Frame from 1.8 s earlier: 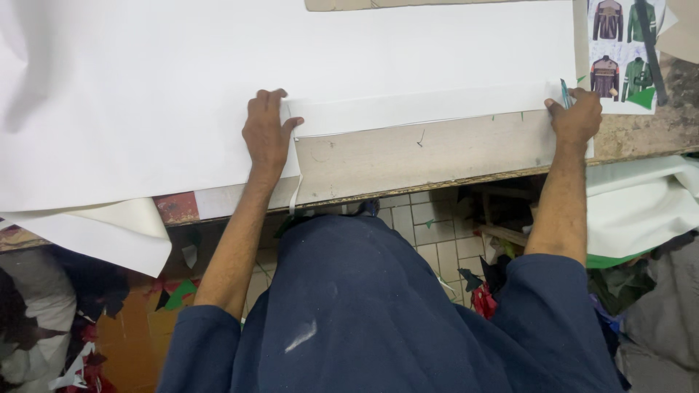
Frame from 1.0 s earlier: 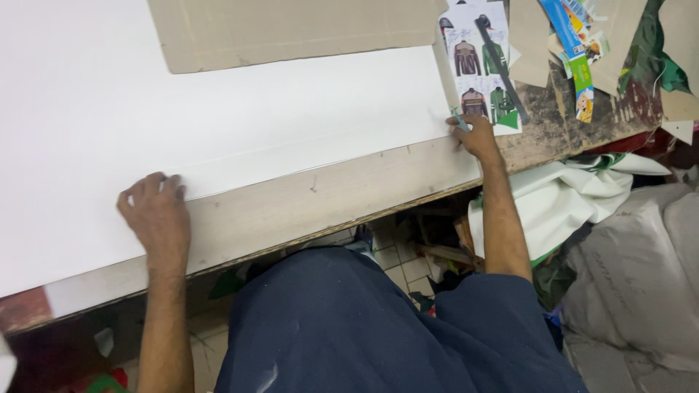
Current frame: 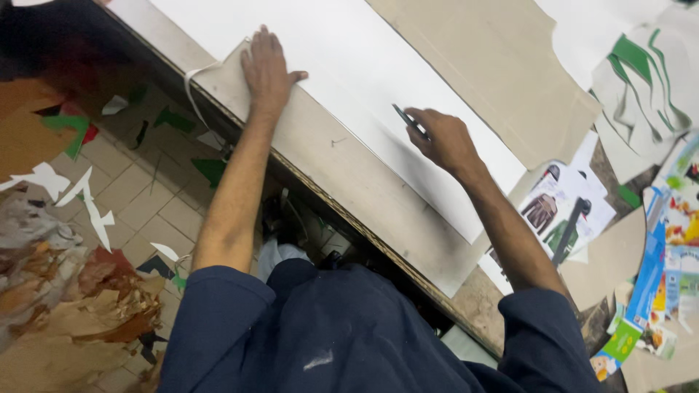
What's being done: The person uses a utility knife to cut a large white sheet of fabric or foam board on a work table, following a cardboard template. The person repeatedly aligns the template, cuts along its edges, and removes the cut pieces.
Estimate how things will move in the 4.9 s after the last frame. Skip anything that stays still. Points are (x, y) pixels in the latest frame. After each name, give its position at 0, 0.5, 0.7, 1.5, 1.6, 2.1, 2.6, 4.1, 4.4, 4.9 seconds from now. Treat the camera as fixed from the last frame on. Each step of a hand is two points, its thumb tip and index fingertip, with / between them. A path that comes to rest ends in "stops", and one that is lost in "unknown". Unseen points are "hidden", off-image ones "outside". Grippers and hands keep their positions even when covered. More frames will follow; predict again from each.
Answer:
teal utility knife: (412, 122) (298, 34) (296, 38) (341, 79) (361, 96) (406, 137) (447, 177) (294, 100) (302, 61) (262, 122)
left hand: (307, 76)/(269, 33) (316, 88)/(278, 44) (317, 91)/(281, 46) (319, 91)/(285, 45) (321, 88)/(287, 42) (313, 78)/(285, 43) (307, 74)/(282, 41) (311, 42)/(318, 35) (314, 44)/(320, 36) (329, 38)/(328, 34)
right hand: (409, 130)/(406, 112) (296, 37)/(287, 19) (295, 43)/(286, 27) (342, 87)/(330, 72) (362, 105)/(353, 92) (406, 146)/(399, 132) (450, 186)/(442, 173) (285, 90)/(303, 71) (286, 47)/(304, 31) (244, 100)/(260, 84)

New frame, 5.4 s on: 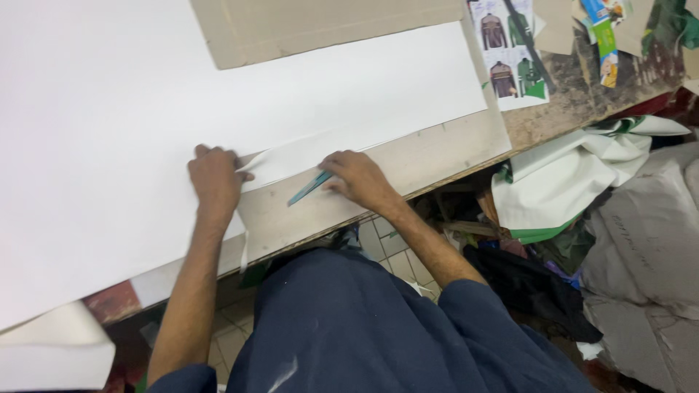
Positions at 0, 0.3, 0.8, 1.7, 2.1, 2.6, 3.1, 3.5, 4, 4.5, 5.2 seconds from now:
long white strip: (366, 131) (348, 135) (370, 117) outside outside outside outside (378, 21) (399, 108) (417, 76) (461, 18)
long white strip: (366, 135) (359, 133) (390, 104) outside outside outside outside (395, 13) (413, 111) (412, 97) (412, 97)
left hand: (251, 176)/(234, 168) (238, 186)/(234, 175) (212, 156)/(202, 155) (191, 0)/(175, 4) outside/(183, 2) (209, 15)/(191, 15) (209, 11)/(196, 17) (223, 57)/(220, 62) (280, 145)/(272, 146) (389, 98)/(369, 86) (386, 120)/(365, 91)
right hand: (334, 180)/(331, 162) (459, 101)/(480, 92) (506, 75)/(516, 61) outside outside outside outside outside (485, 82)/(496, 58) (489, 81)/(490, 68) (462, 9)/(453, 0)

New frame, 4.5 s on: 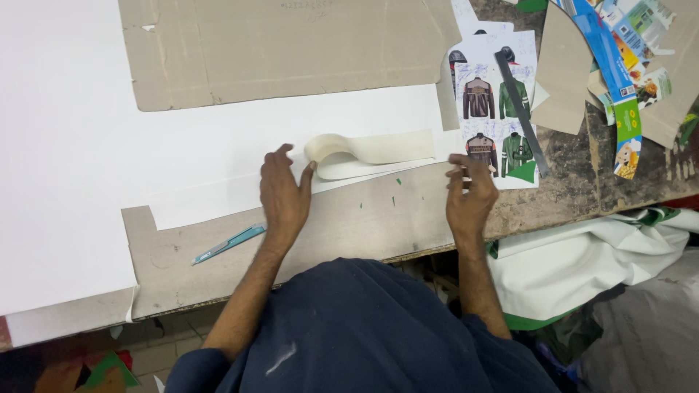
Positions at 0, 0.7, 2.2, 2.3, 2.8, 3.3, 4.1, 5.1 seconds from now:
brown cardboard template: (286, 44) (286, 44) (286, 44) (286, 44) (286, 44) (276, 59) (288, 116) (279, 115)
long white strip: (344, 152) (416, 89) hidden outside hidden hidden hidden hidden
long white strip: (311, 179) (311, 179) (359, 192) (417, 155) (548, 78) stops
left hand: (322, 166)/(302, 148) (308, 193)/(288, 155) (378, 266)/(388, 226) (375, 292)/(386, 254) (152, 156)/(126, 145) (136, 125)/(120, 128) (137, 197)/(126, 191) (138, 198)/(127, 194)
right hand: (453, 166)/(454, 151) (425, 79)/(418, 67) (369, 195)/(386, 165) (455, 143)/(464, 119) (451, 110)/(455, 103) (417, 91)/(431, 86) (432, 149)/(442, 138) (430, 151)/(439, 143)

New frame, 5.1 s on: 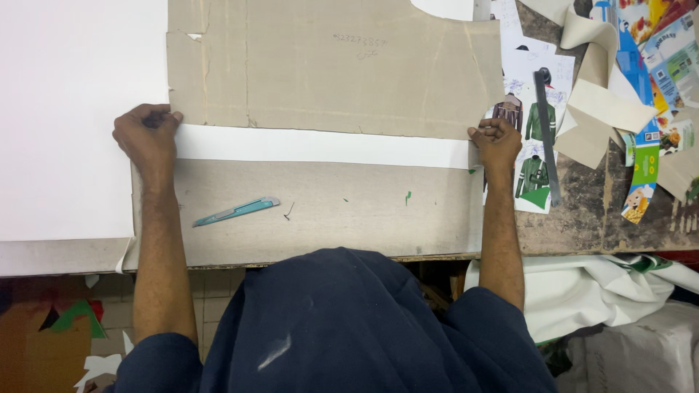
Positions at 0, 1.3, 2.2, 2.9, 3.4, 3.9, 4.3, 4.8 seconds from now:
teal utility knife: (237, 211) (237, 211) (206, 205) (355, 180) (390, 169) (422, 180) (492, 187) (521, 185)
brown cardboard template: (331, 60) (337, 64) (297, 82) (354, 58) stops
left hand: (176, 116)/(166, 109) (178, 137)/(166, 131) (173, 137)/(180, 123) (242, 147)/(207, 131) (332, 140)/(270, 121) unknown
right hand: (471, 131)/(481, 125) (469, 147)/(480, 141) (274, 210)/(260, 191) (372, 179)/(363, 160) (384, 154)/(368, 147) (406, 164)/(391, 157) (476, 173)/(461, 163) (519, 163)/(501, 158)

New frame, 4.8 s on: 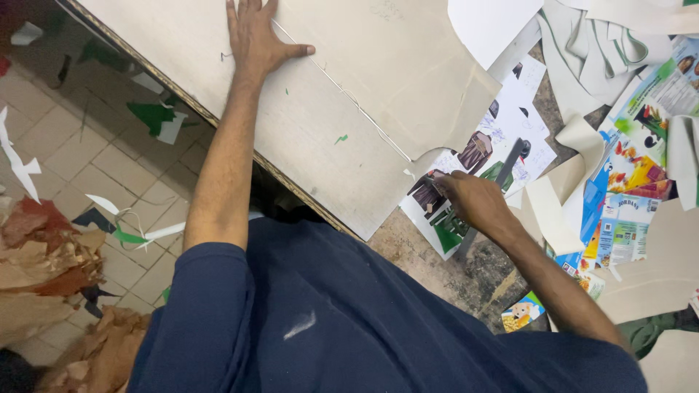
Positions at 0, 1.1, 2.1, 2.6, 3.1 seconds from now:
teal utility knife: (436, 183) (457, 137) stops
brown cardboard template: (393, 60) outside outside outside outside
left hand: (313, 52)/outside outside outside outside outside
right hand: (452, 188)/(441, 175) (432, 128)/(439, 131) stops

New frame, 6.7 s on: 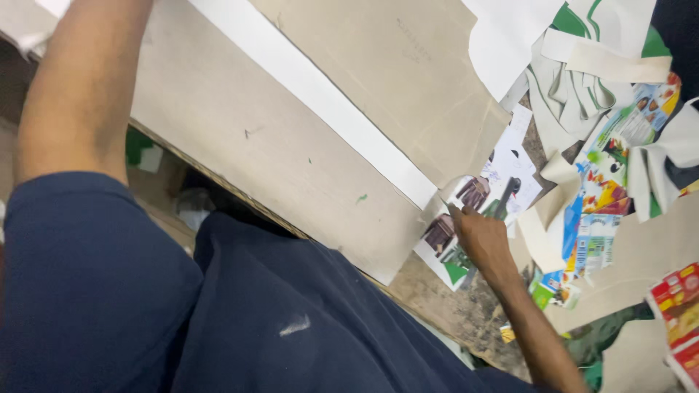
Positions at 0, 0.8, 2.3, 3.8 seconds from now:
teal utility knife: (450, 207) (229, 35) (449, 207) (589, 332)
brown cardboard template: (393, 66) (393, 66) (393, 66) (551, 186)
long white strip: (322, 98) (322, 98) (350, 108) (326, 193)
left hand: (228, 34)/(274, 21) (220, 12)/outside (231, 10)/outside (244, 32)/(234, 26)
right hand: (456, 222)/(450, 201) (219, 46)/(242, 27) (436, 202)/(439, 214) (587, 311)/(602, 319)

